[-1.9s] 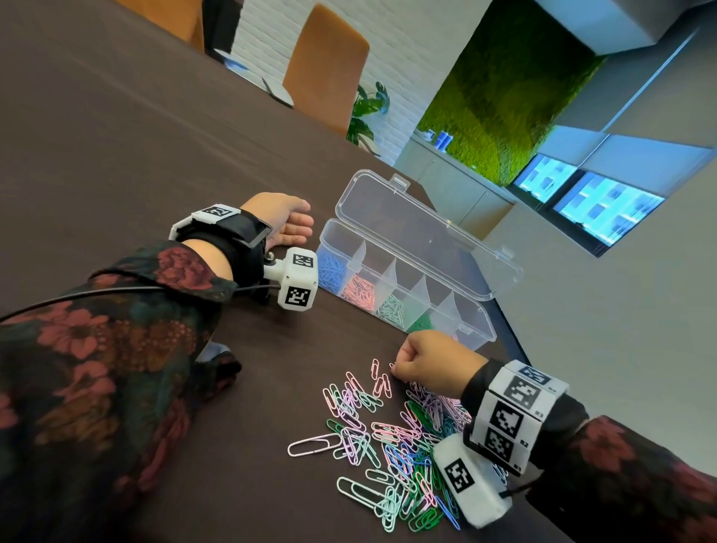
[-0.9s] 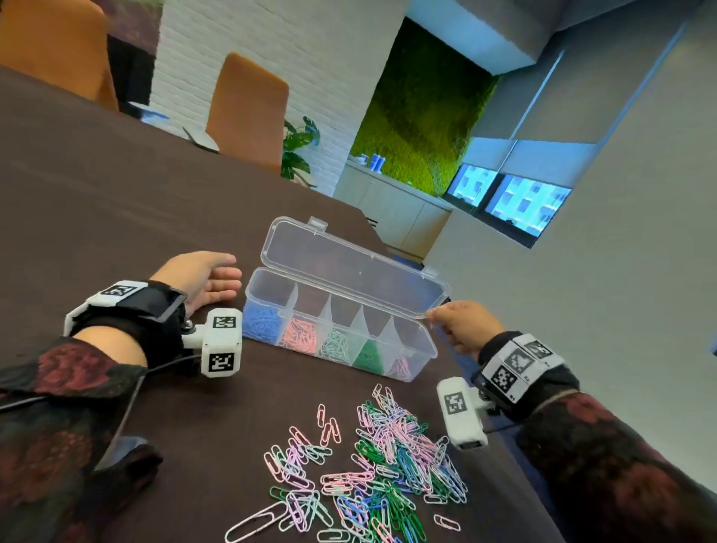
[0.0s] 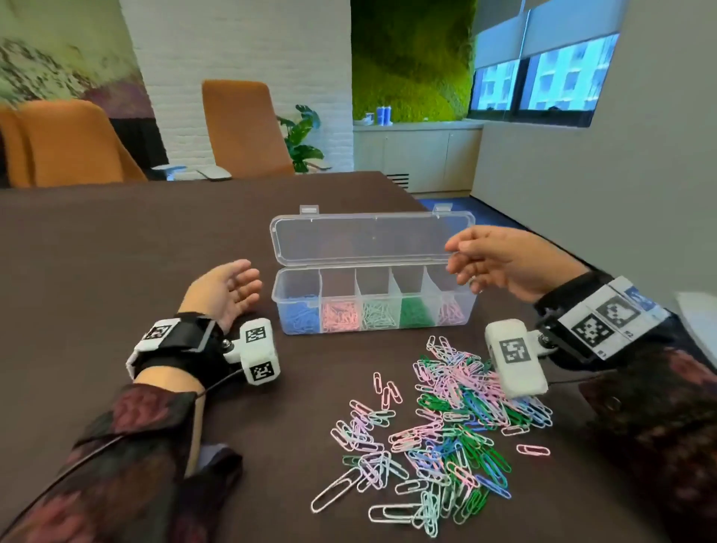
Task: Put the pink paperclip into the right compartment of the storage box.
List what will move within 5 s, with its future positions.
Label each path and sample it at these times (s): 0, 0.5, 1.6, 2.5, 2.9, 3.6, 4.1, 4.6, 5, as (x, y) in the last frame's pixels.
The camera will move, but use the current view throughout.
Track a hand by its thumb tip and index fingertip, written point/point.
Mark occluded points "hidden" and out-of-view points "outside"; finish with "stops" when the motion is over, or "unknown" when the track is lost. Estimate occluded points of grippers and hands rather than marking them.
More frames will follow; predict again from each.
bunch of mint green paperclips: hidden hidden hidden (370, 380) (365, 383) (357, 389) hidden hidden hidden
left hand: (240, 262)/(249, 262) (332, 385)/(349, 380) (356, 410)/(357, 413) (362, 385)/(391, 367) (377, 429)/(384, 414) (354, 401)/(349, 395) (331, 407)/(329, 404) (339, 428)/(337, 424) (352, 432)/(347, 423)
right hand: (453, 250)/(446, 253) (425, 345)/(415, 338) (424, 334)/(412, 334) (420, 324)/(411, 323) (420, 320)/(413, 319) (379, 416)/(384, 410) (370, 427)/(378, 429) (420, 366)/(402, 360) (418, 402)/(416, 394)

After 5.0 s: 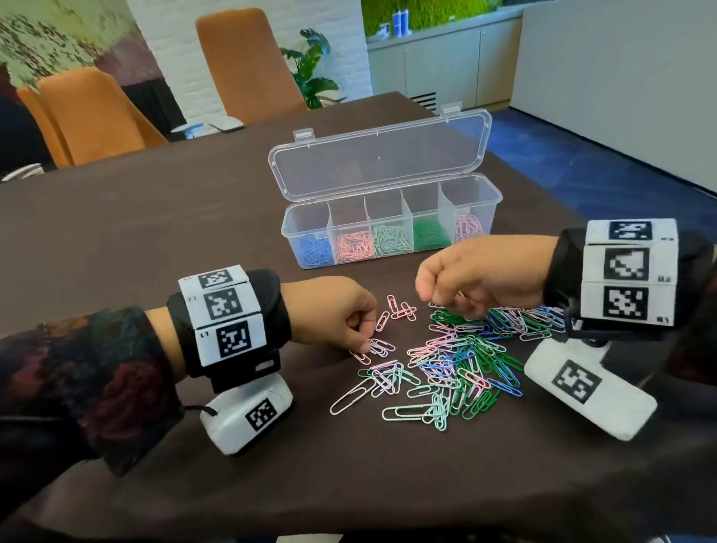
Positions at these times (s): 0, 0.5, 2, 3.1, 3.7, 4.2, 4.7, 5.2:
bunch of mint green paperclips: hidden hidden hidden (341, 352) (371, 338) (394, 327) (374, 262) hidden
bunch of mint green paperclips: hidden hidden hidden (465, 332) hidden hidden (461, 227) hidden
left hand: (372, 345)/(365, 337) (370, 330)/(358, 327) (388, 363)/(384, 355) (359, 359)/(382, 337) (417, 401)/(405, 374) (399, 348)/(394, 350) (372, 210)/(401, 237) (309, 119)/(345, 162)
right hand: (431, 312)/(427, 303) (410, 359)/(404, 351) (429, 361)/(438, 361) (451, 318)/(419, 321) (423, 400)/(431, 383) (447, 325)/(452, 317) (458, 182)/(437, 204) (432, 104)/(403, 158)

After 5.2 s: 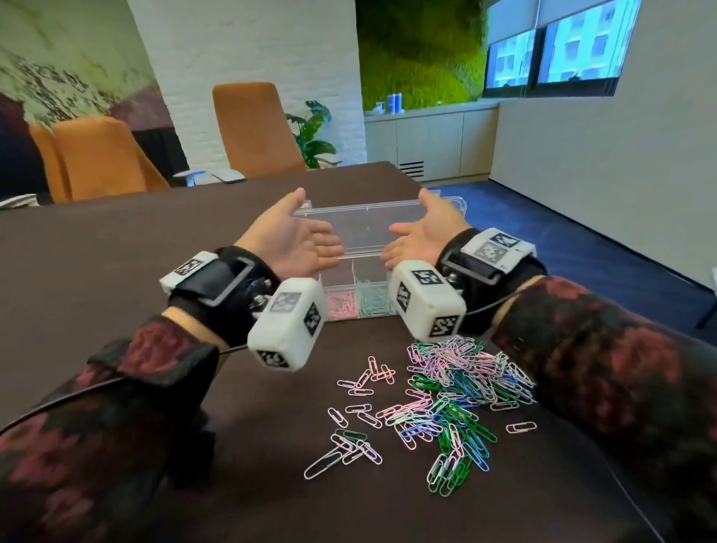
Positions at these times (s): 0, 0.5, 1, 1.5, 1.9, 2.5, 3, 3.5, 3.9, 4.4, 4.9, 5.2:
long pink paperclip: hidden hidden hidden (430, 325) (424, 326) (432, 340) (418, 332) hidden hidden hidden hidden hidden
left hand: (309, 196)/(337, 231) (220, 261)/(232, 260) (238, 275)/(248, 279) (239, 276)/(250, 280) stops
right hand: (415, 191)/(389, 231) (457, 326)/(453, 316) (419, 352)/(428, 356) (421, 316)/(409, 326) (427, 321)/(408, 319) (417, 339)/(409, 315) (410, 330)/(392, 308) (361, 244)/(346, 238) (395, 367)/(390, 357) (373, 373)/(376, 371) (365, 382)/(356, 375) (373, 358)/(372, 356)

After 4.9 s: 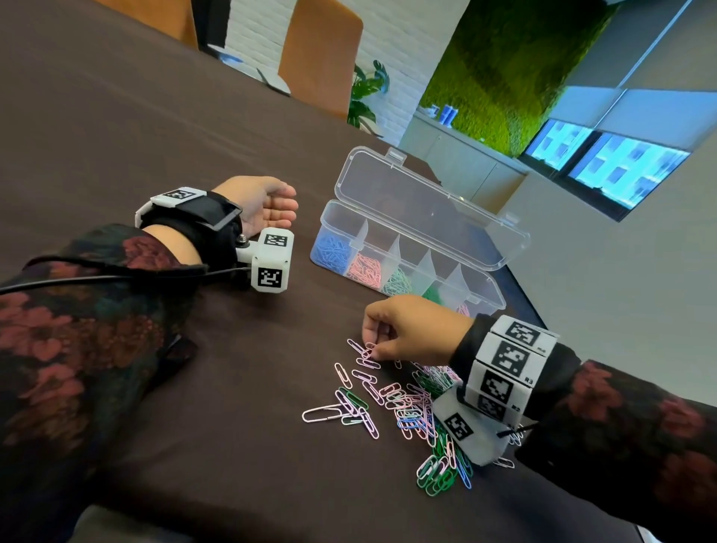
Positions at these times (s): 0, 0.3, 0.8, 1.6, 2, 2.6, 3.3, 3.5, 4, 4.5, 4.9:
bunch of salmon pink paperclips: hidden (383, 333) (410, 309) (420, 314) (425, 316) hidden hidden hidden hidden hidden hidden
right hand: (368, 351)/(364, 341) (386, 334)/(391, 332) (401, 297)/(388, 294) (375, 366)/(391, 361) (413, 304)/(421, 298) (403, 366)/(409, 361) (380, 395)/(387, 384) (384, 372)/(397, 368) (325, 373)/(344, 368) (335, 368)/(346, 357) (341, 364)/(352, 360)

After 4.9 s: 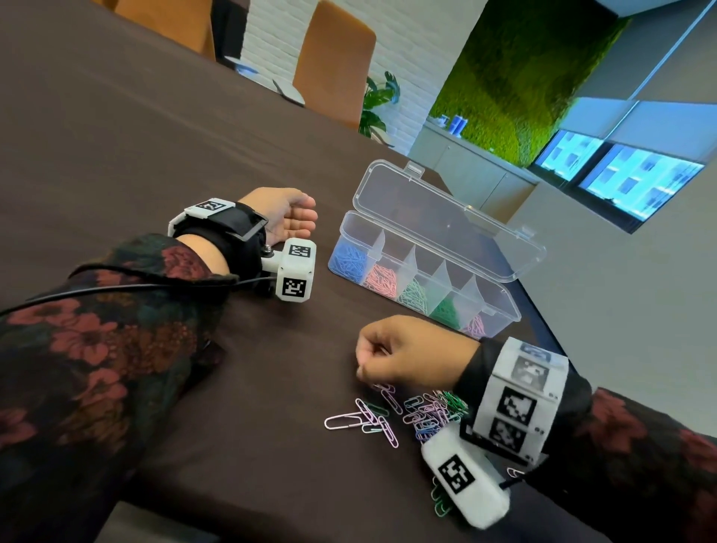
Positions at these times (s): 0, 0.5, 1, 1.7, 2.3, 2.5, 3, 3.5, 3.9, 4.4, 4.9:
large light pink paperclip: (347, 421) (347, 421) (347, 421) (347, 421) (347, 421) (347, 421) (347, 421) (347, 421) (347, 421) (347, 421) (358, 346)
small pink paperclip: hidden hidden hidden hidden (444, 472) (438, 473) (441, 470) (430, 474) (432, 377) hidden hidden
right hand: (360, 372)/(371, 369) (448, 234)/(423, 234) (488, 207)/(440, 219) (468, 446)/(456, 445) (442, 467)/(436, 461) (444, 465)/(446, 462) (477, 408)/(457, 371) (422, 466)/(426, 463) (419, 388)/(424, 373) (394, 379)/(384, 372) (360, 369)/(377, 368)

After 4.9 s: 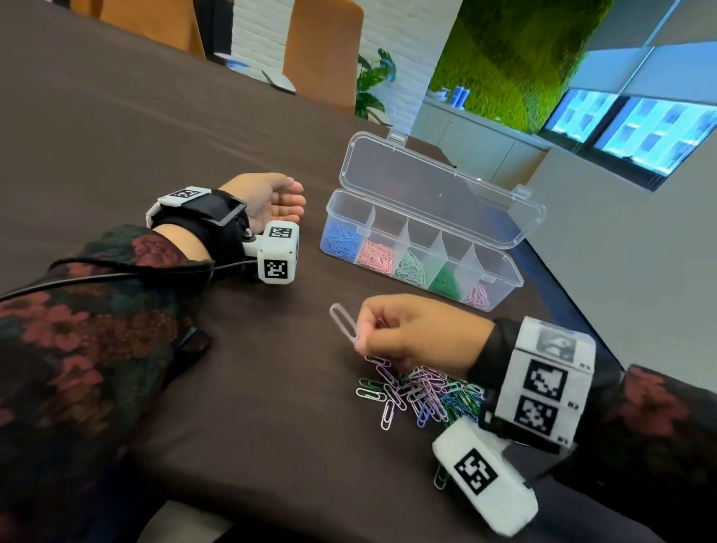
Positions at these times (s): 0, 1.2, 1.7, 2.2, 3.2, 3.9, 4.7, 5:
light pink paperclip: (388, 415) (388, 415) (425, 433) (415, 426) hidden hidden hidden hidden
small bunch of lilac pink paperclips: (386, 376) (386, 376) (386, 376) (386, 376) (386, 383) (389, 351) (415, 276) (464, 245)
right hand: (352, 347)/(367, 344) (388, 434)/(381, 416) (419, 430)/(403, 420) (408, 430)/(407, 409) (395, 385)/(394, 381) (403, 355)/(406, 356) (415, 286)/(406, 265) (462, 256)/(456, 232)

